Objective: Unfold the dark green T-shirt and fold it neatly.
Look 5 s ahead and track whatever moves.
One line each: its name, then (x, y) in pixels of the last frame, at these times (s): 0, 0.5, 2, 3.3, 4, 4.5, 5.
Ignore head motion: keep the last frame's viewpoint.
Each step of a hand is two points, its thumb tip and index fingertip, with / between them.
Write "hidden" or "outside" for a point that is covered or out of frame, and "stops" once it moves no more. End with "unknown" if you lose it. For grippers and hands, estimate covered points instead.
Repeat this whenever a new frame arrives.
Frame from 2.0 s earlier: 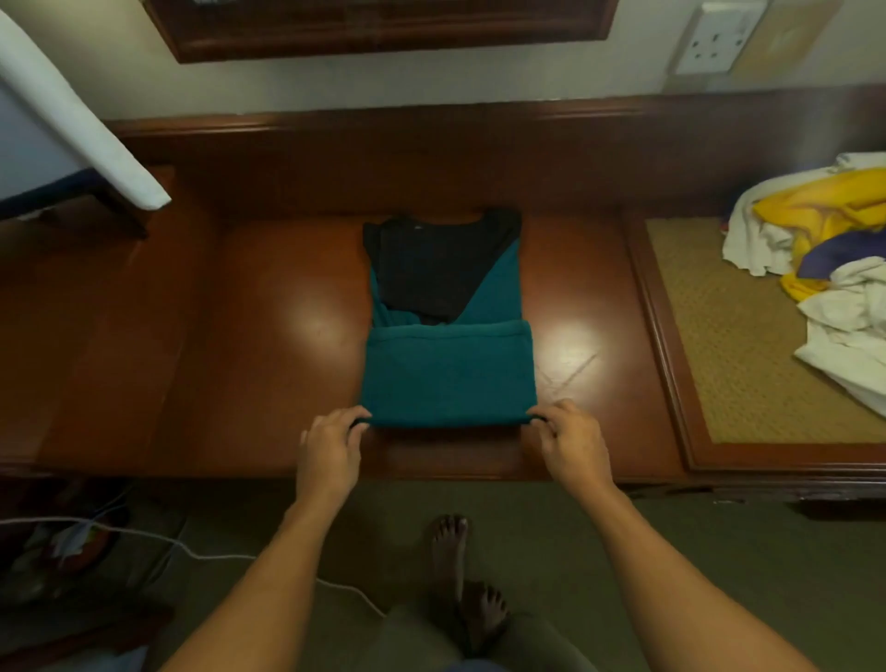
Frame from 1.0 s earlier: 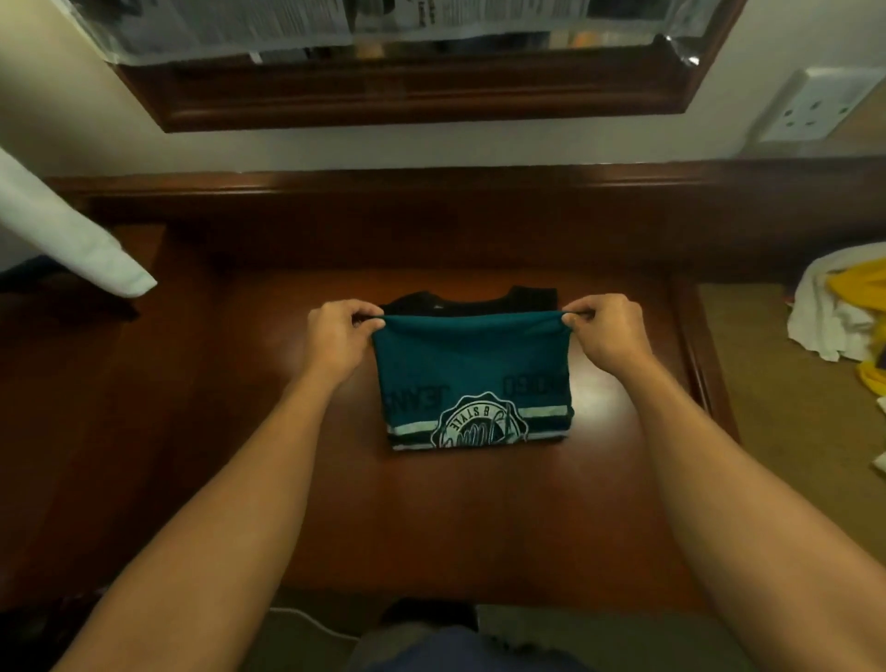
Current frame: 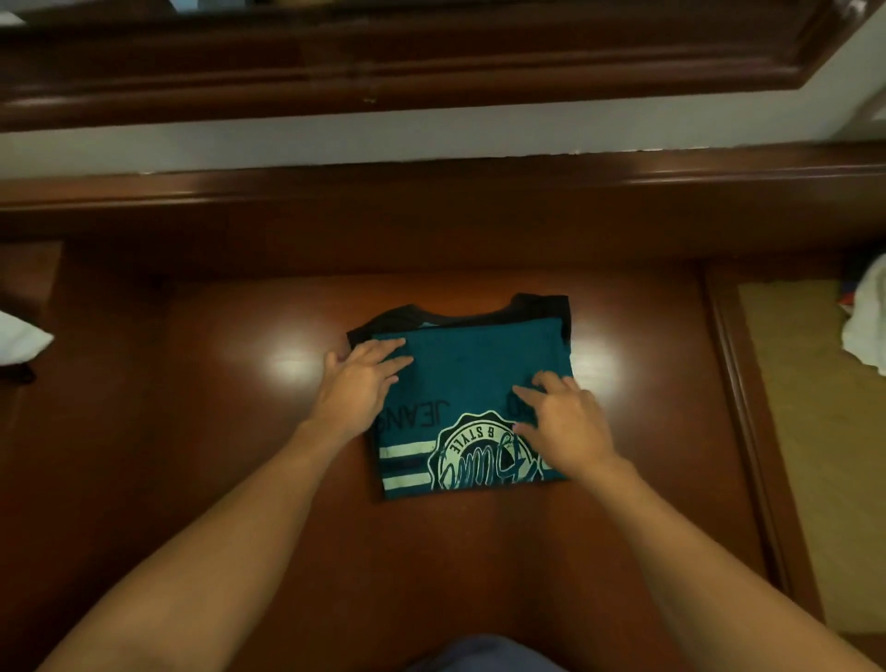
dark green T-shirt: (468, 399) (480, 409) (477, 416) (514, 598) (490, 527) (486, 502) (484, 478)
left hand: (390, 376)/(407, 356) (398, 449)/(429, 402) (397, 482)/(403, 459) outside (379, 492)/(385, 498) (433, 549)/(427, 466) (444, 522)/(431, 442)
right hand: (512, 420)/(516, 380) (510, 507)/(493, 466) (559, 476)/(550, 435) outside (619, 502)/(617, 498) (544, 539)/(560, 460) (542, 500)/(559, 424)

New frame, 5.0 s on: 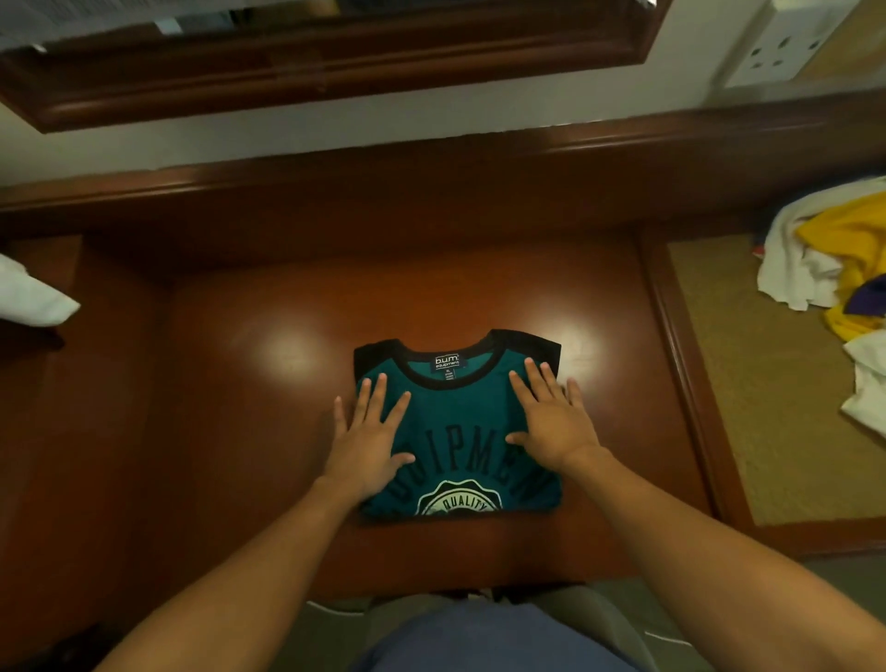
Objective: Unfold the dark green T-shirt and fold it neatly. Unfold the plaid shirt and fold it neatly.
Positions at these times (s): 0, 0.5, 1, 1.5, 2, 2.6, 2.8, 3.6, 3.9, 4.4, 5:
dark green T-shirt: (460, 430) (435, 420) (323, 377) (277, 351) (268, 343) (241, 341) stops
left hand: (419, 455)/(404, 388) (394, 481)/(380, 405) (241, 426)/(251, 359) (223, 397)/(212, 346) (204, 389)/(203, 334) (223, 397)/(223, 350) (245, 417)/(245, 374) (868, 659)/(857, 555) outside outside outside
right hand: (503, 431)/(514, 367) (465, 462)/(473, 389) (321, 417)/(339, 353) (260, 382)/(281, 322) (249, 375)/(271, 315) (264, 381)/(288, 321) (303, 418)/(346, 352) outside outside outside outside

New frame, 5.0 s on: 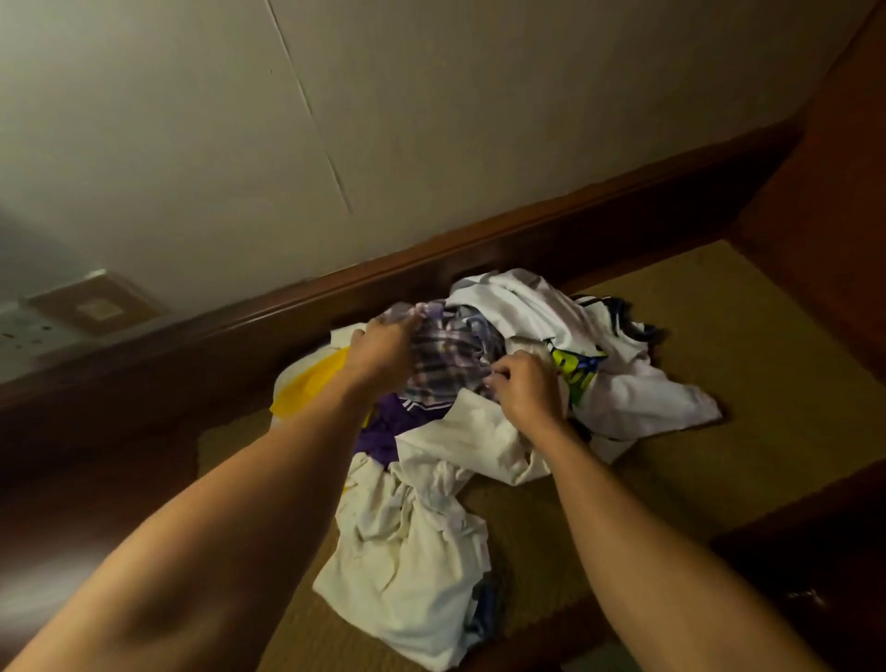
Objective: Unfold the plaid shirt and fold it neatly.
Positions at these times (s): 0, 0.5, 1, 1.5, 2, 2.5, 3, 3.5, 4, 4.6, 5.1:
purple plaid shirt: (448, 352) (373, 310) (275, 471) (151, 636) outside outside outside outside outside outside outside
left hand: (417, 354)/(426, 318) (227, 271)/(230, 260) (109, 505)/(114, 507) outside outside outside outside outside outside outside outside
right hand: (490, 377)/(493, 376) (447, 227)/(447, 221) (362, 390)/(370, 386) (201, 561)/(202, 545) outside/(135, 639) outside outside outside outside outside outside

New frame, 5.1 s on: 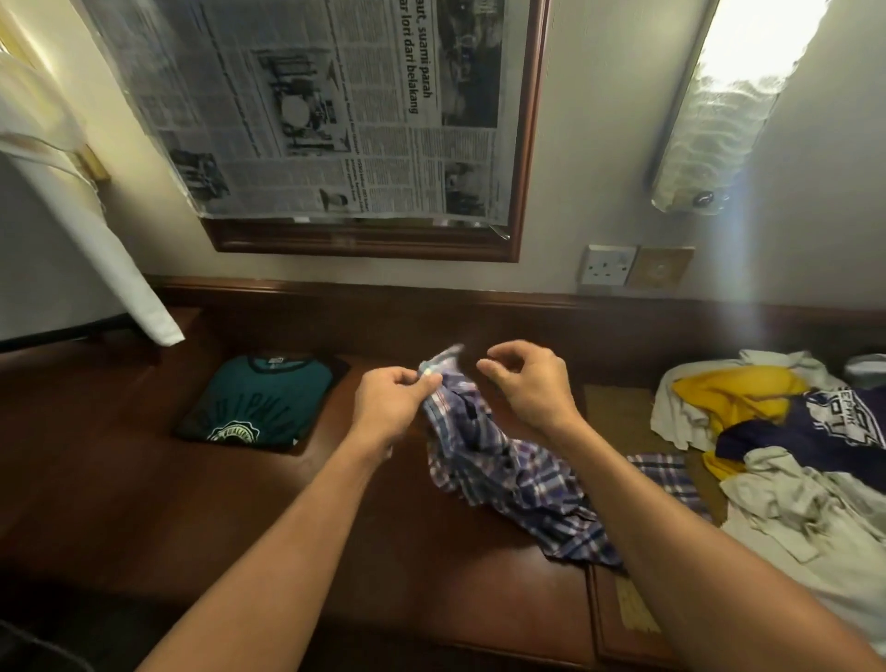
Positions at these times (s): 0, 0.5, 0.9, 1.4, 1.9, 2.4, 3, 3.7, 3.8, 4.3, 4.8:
purple plaid shirt: (515, 474) (453, 464) (431, 478) (461, 492) (458, 663) outside outside outside outside (394, 533) (432, 454)
left hand: (443, 377)/(433, 393) (328, 366)/(320, 398) (343, 438)/(348, 404) (356, 442)/(364, 451) (341, 462)/(320, 468) outside outside (187, 571)/(181, 572) (207, 543)/(205, 541) (252, 397)/(260, 394) (331, 327)/(331, 329)
right hand: (477, 361)/(487, 351) (489, 405)/(475, 397) (449, 432)/(468, 379) (573, 431)/(572, 422) outside/(666, 508) outside unknown

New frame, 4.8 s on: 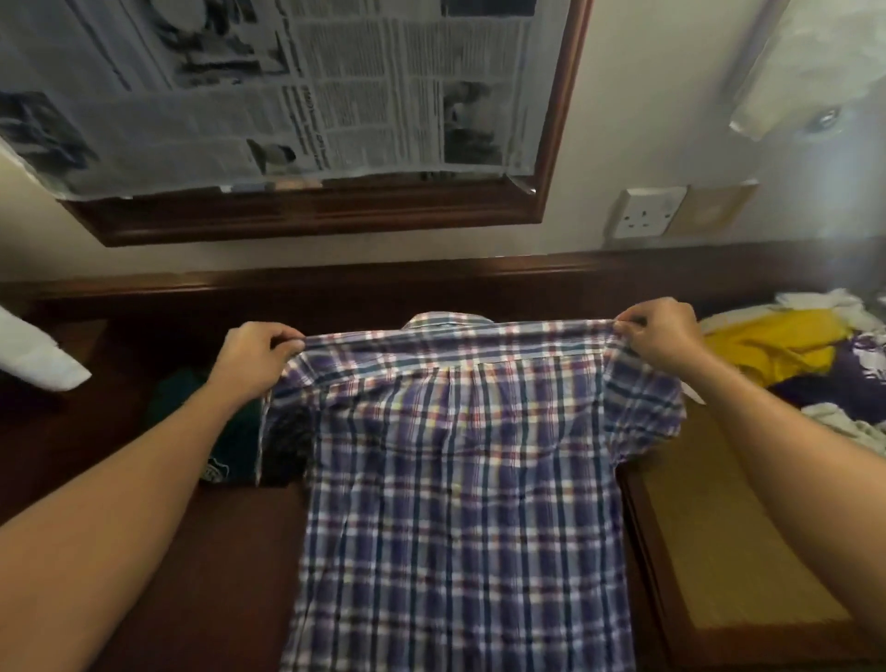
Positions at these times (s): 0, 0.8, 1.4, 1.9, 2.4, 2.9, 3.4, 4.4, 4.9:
purple plaid shirt: (464, 488) (466, 461) (468, 469) (458, 509) (474, 520) (489, 510) (516, 501) (520, 540) (521, 528)
left hand: (300, 338)/(299, 338) (411, 421)/(403, 388) (407, 452)/(386, 416) (377, 573)/(359, 525) (401, 584)/(386, 530) (452, 479)/(434, 436) (475, 467)/(447, 432) (430, 630)/(408, 570) (419, 613)/(405, 562)
right hand: (621, 322)/(619, 327) (521, 412)/(530, 385) (527, 436)/(541, 403) (548, 563)/(562, 520) (581, 557)/(593, 519) (611, 411)/(628, 426) (670, 413)/(709, 392) (705, 627)/(719, 629) (664, 595)/(671, 560)

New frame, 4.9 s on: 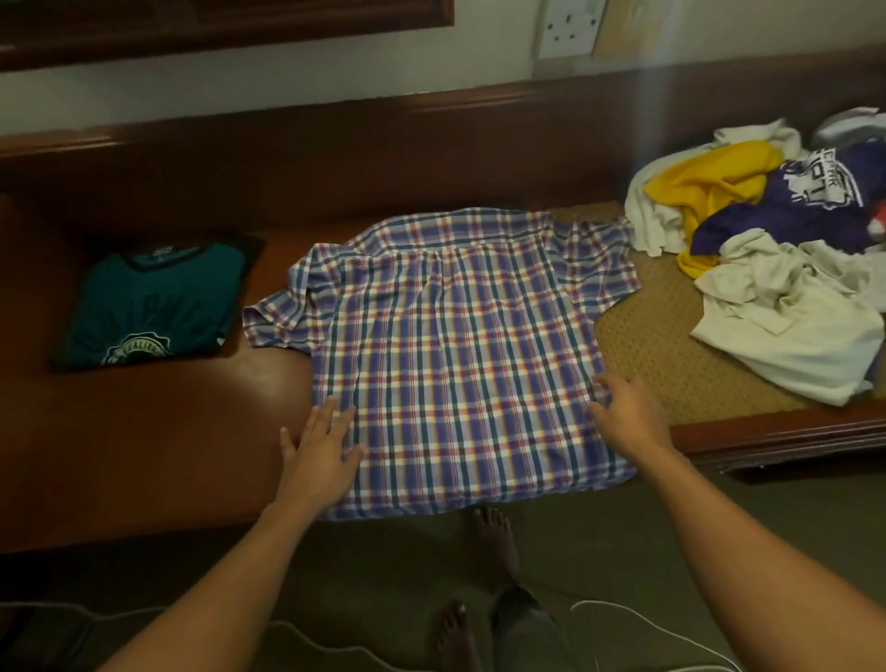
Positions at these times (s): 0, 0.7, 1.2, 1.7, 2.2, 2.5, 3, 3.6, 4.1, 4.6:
purple plaid shirt: (457, 360) (458, 363) (449, 343) (438, 330) (450, 346) (445, 350) (455, 354) stops
left hand: (362, 440)/(348, 402) (282, 339)/(273, 324) (253, 324)/(251, 311) (258, 299)/(255, 284) (310, 291)/(303, 269) (361, 278)/(351, 255) (365, 287)/(345, 259) (384, 330)/(363, 306) (351, 368)/(332, 351) (290, 519)/(282, 514)
right hand: (589, 403)/(598, 377) (421, 276)/(411, 258) (305, 272)/(289, 262) (298, 247)/(299, 241) (418, 271)/(422, 249) (472, 239)/(486, 217) (536, 245)/(558, 227) (625, 268)/(634, 271) (518, 276)/(529, 252) (312, 335)/(304, 314)

